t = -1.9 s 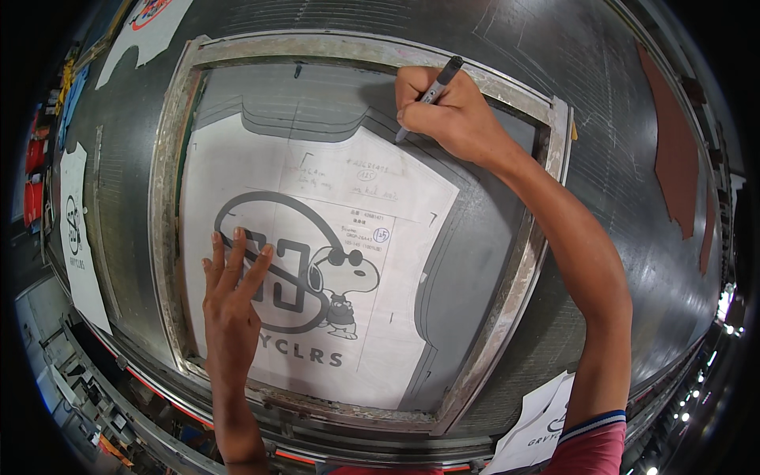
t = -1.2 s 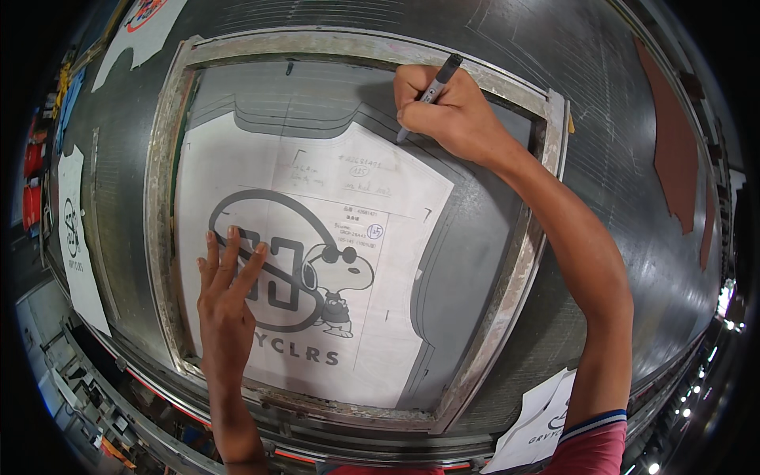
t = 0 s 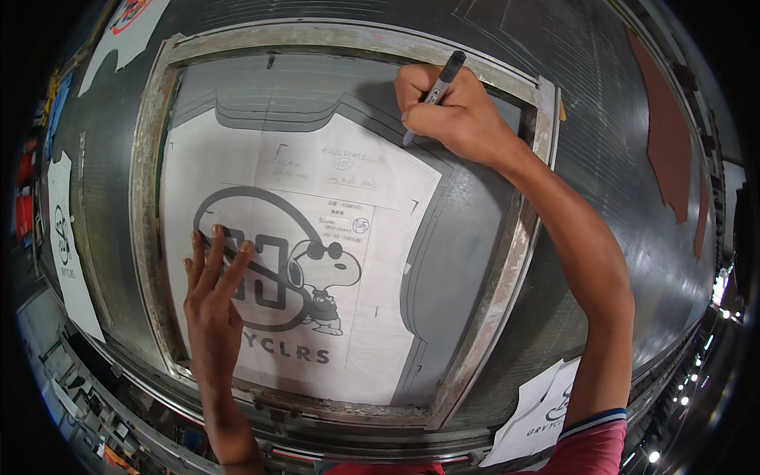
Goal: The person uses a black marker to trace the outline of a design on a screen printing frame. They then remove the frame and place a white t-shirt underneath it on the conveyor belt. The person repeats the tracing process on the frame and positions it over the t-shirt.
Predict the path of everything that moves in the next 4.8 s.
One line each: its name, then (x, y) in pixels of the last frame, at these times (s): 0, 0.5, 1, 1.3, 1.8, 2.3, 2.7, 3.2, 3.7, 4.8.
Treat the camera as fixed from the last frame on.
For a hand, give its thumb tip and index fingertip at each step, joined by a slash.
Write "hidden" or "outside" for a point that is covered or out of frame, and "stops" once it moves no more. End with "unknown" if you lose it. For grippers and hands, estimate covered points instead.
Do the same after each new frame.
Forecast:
black and grey marker: (436, 93) (445, 99) (455, 105) (459, 111) (464, 117) (496, 111) (586, 207) (514, 387) (438, 414) outside
left hand: (215, 289)/(247, 250) (214, 289)/(244, 249) (210, 293)/(242, 246) (210, 292)/(242, 246) (208, 292)/(241, 245) (211, 289)/(244, 245) (208, 283)/(244, 240) (209, 260)/(255, 221) (198, 281)/(204, 240) outside
right hand: (410, 116)/(438, 112) (419, 124)/(444, 121) (431, 130)/(458, 124) (437, 135)/(464, 129) (448, 143)/(467, 139) (472, 124)/(488, 128) (582, 199)/(572, 194) (512, 380)/(513, 374) (441, 410)/(436, 408) outside

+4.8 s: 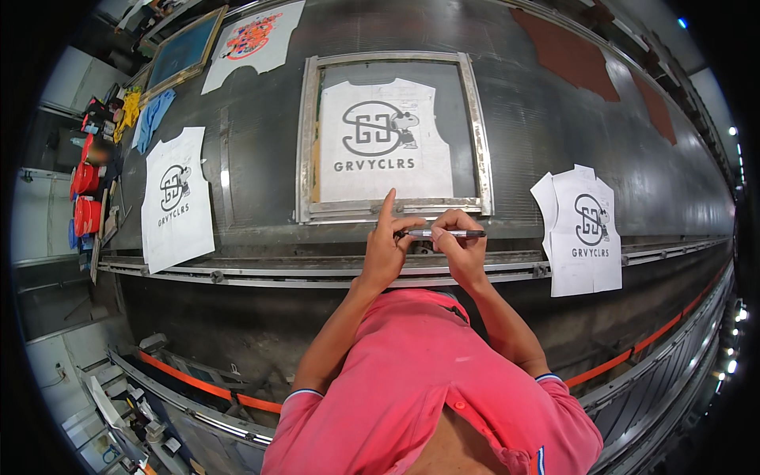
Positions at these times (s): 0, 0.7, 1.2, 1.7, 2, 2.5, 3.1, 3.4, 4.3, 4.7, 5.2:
black and grey marker: (442, 234) (420, 249) (450, 233) (491, 181) (480, 179) (536, 154) (562, 145) hidden hidden (467, 194) (463, 205)
metal screen printing frame: (391, 134) (391, 134) (391, 134) (391, 132) (388, 131) (457, 80) (509, 75) (499, 69) stops
white printed t-shirt cutout: (379, 138) (379, 138) (379, 138) (379, 138) (379, 138) (379, 138) (379, 138) (365, 162) (377, 145) (374, 142) (370, 146)
left hand: (413, 233)/(392, 190) (375, 217)/(395, 216) (421, 221)/(427, 248) (388, 235)/(380, 243) (375, 231)/(378, 245) (438, 175)/(436, 187) (468, 153)/(464, 155) (316, 218)/(314, 219) (338, 223)/(336, 228) (331, 210)/(356, 213) (311, 201)/(315, 201)
right hand: (436, 228)/(437, 232) (414, 248)/(413, 245) (441, 241)/(441, 236) (475, 187)/(482, 188) (469, 186)/(484, 183) (526, 154)/(538, 152) (555, 143)/(566, 148) (518, 164)/(516, 174) (455, 194)/(461, 197) (448, 180)/(450, 185) (445, 187)/(448, 194)

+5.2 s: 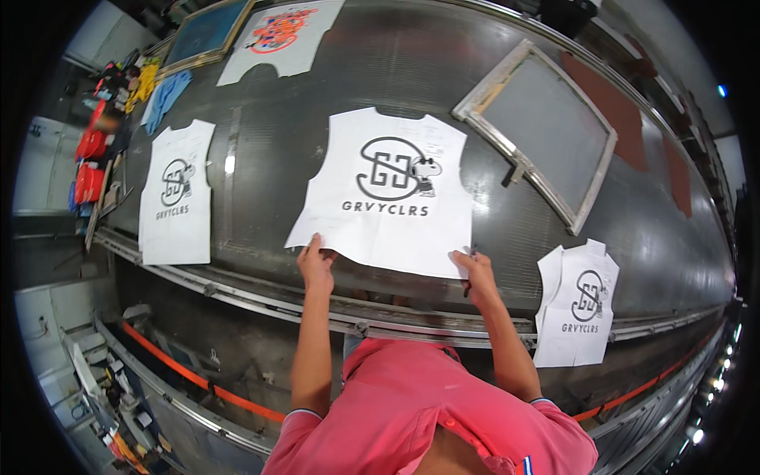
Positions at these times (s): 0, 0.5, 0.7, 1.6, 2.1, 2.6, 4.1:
black and grey marker: (470, 273) (481, 258) (484, 254) (479, 274) (476, 269) (480, 257) hidden
left hand: (317, 235)/(321, 233) (314, 239)/(318, 232) (313, 240)/(317, 234) (310, 249)/(316, 244) (291, 240)/(301, 237) (318, 226)/(323, 227) (349, 189)/(358, 183)
right hand: (457, 251)/(458, 257) (466, 240)/(463, 245) (468, 238)/(466, 245) (461, 261)/(460, 264) (460, 257)/(464, 262) (462, 242)/(461, 244) (420, 230)/(418, 233)

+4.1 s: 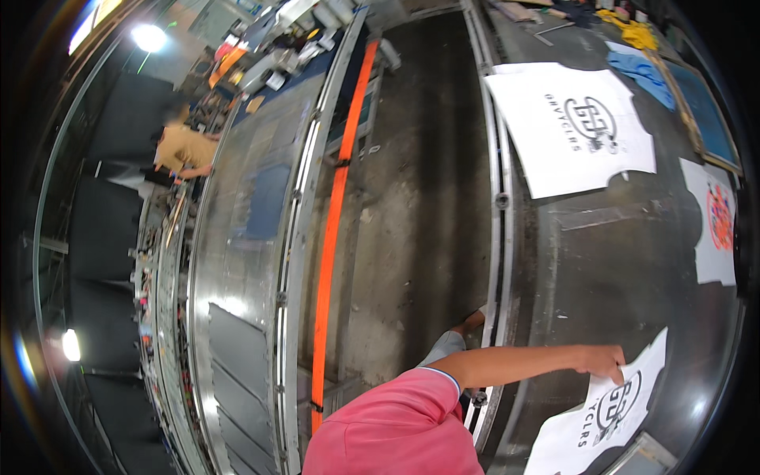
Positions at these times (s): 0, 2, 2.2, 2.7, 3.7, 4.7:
black and grey marker: hidden hidden hidden outside (534, 404) outside
white printed t-shirt cutout: (603, 418) (621, 407) (611, 407) (613, 418) (605, 249) (592, 141)
left hand: (617, 385)/(617, 386) (597, 400)/(596, 399) (601, 375)/(600, 378) (604, 354)/(604, 355) (564, 163)/(560, 160) (577, 100)/(566, 94)
right hand: (563, 428)/(559, 420) (581, 405)/(577, 401) (570, 471)/(569, 465) outside/(564, 468) (552, 394)/(546, 392) outside

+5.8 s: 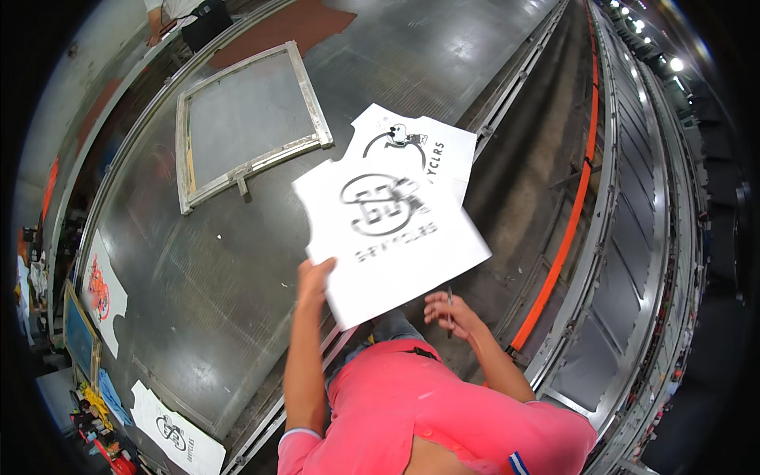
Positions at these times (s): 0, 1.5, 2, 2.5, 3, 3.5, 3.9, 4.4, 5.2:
black and grey marker: (449, 311) hidden (353, 312) (354, 299) (364, 284) stops
white printed t-shirt cutout: (387, 226) (239, 294) (239, 294) hidden hidden hidden hidden hidden hidden
left hand: (334, 259)/(333, 254) (196, 353)/(178, 346) (201, 312)/(190, 310) (239, 253)/(237, 250) (287, 215)/(292, 214) (290, 208)/(293, 202) (290, 206)/(291, 193) (293, 204)/(295, 189) (339, 224)/(324, 203)
right hand: (435, 301)/(430, 300) (347, 312)/(347, 301) (355, 318)/(350, 310) (350, 299)/(353, 297) (357, 281)/(356, 290) stops

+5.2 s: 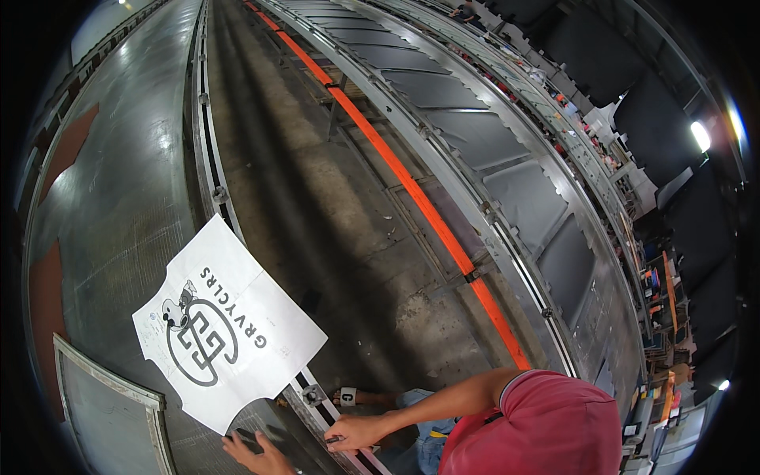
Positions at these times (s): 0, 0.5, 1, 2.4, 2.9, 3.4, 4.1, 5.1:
black and grey marker: (335, 439) (335, 438) (336, 438) (338, 440) (337, 440) (338, 440) (342, 431) (342, 414)
metal screen printing frame: (109, 423) (109, 423) (109, 423) (109, 423) (109, 423) (109, 423) (109, 423) (121, 441)
left hand: (258, 432)/(229, 434) (273, 432)/(240, 429) (277, 429)/(239, 429) (277, 428)/(240, 430) (277, 428)/(239, 430) (275, 433)/(241, 433) (265, 436)/(237, 434) outside
right hand: (329, 447)/(342, 447) (330, 447)/(340, 446) (331, 447)/(339, 448) (332, 448)/(339, 449) (332, 449)/(338, 450) (333, 447)/(338, 449) (334, 442)/(341, 442) (337, 428)/(343, 428)

